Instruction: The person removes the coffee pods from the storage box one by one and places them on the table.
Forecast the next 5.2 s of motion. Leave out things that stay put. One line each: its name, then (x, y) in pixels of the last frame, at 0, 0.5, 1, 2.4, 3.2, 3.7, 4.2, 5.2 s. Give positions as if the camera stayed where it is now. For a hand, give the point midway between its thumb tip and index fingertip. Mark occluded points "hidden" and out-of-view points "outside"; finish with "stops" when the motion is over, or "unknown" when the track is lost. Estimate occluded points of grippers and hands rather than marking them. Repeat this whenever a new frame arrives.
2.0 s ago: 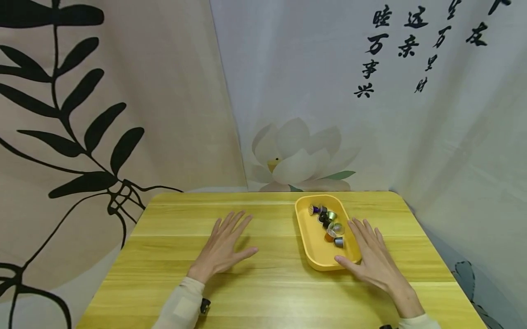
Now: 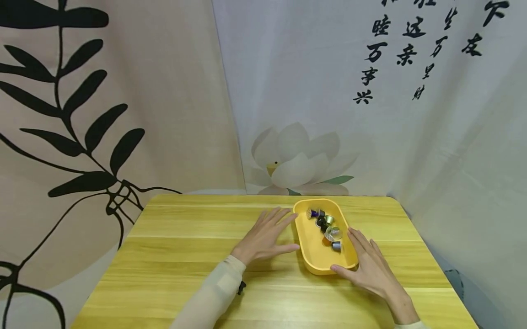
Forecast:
copper coffee pod with silver lid: (327, 240) (327, 240) (327, 240) (327, 240) (328, 239) (328, 238) (327, 235) (307, 225)
left hand: (293, 229) (305, 232) (316, 234) (328, 242) (327, 242) (326, 241) (325, 238) (307, 228)

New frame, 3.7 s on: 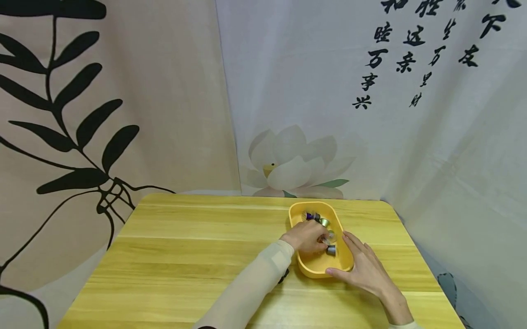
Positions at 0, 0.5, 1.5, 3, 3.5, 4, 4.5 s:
copper coffee pod with silver lid: (324, 240) (324, 237) (305, 227) (270, 239) stops
left hand: (322, 243) (322, 240) (304, 230) (269, 243) stops

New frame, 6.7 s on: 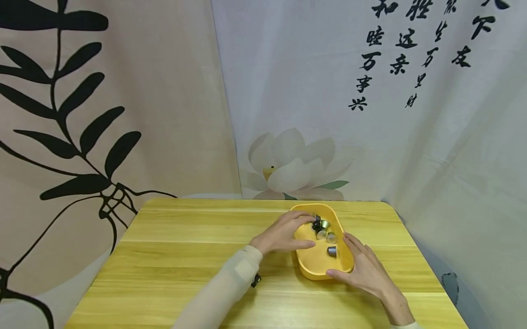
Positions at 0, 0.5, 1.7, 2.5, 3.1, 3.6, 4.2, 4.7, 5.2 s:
blue-gray coffee pod with silver lid: (332, 251) (332, 251) (332, 251) (330, 247) (326, 246) (323, 241) (315, 235) (305, 228) (289, 225)
left hand: (310, 231) (323, 240) (332, 249) (330, 251) (326, 250) (325, 244) (320, 236) (308, 231) (289, 227)

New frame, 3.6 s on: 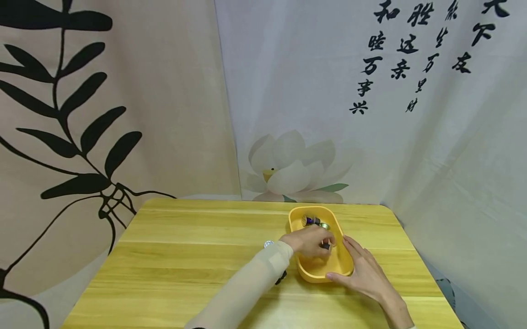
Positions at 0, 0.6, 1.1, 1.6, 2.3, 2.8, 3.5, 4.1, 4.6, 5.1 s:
blue-gray coffee pod with silver lid: (325, 246) (318, 240) (307, 233) (291, 230) (269, 233) (260, 237) (256, 244) stops
left hand: (327, 249) (322, 241) (310, 235) (291, 232) (268, 234) (259, 240) (255, 247) (255, 248) (255, 249) (255, 244)

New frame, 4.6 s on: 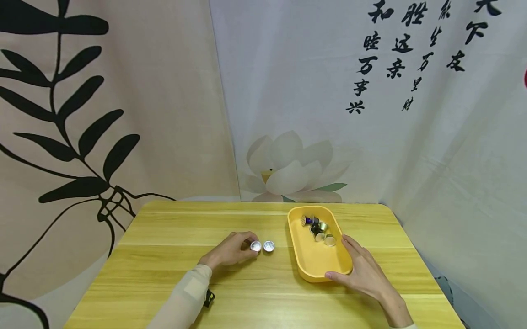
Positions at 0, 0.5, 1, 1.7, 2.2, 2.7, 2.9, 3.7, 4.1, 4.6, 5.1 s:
left hand: (254, 249) (255, 245) (259, 238) (284, 230) (300, 230) (313, 232) (317, 233) (320, 235) (320, 239) (315, 242) (314, 241)

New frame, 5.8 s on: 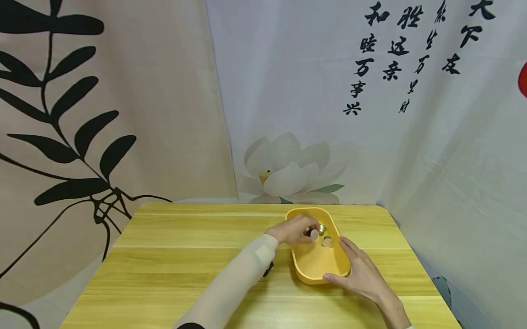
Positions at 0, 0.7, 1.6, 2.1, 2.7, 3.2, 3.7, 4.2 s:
dark coffee pod with silver lid: (312, 234) (300, 226) (282, 223) (266, 227) (247, 233) (244, 241) (241, 247) (241, 251)
left hand: (312, 235) (301, 226) (281, 224) (265, 229) (246, 235) (242, 243) (240, 249) (240, 253)

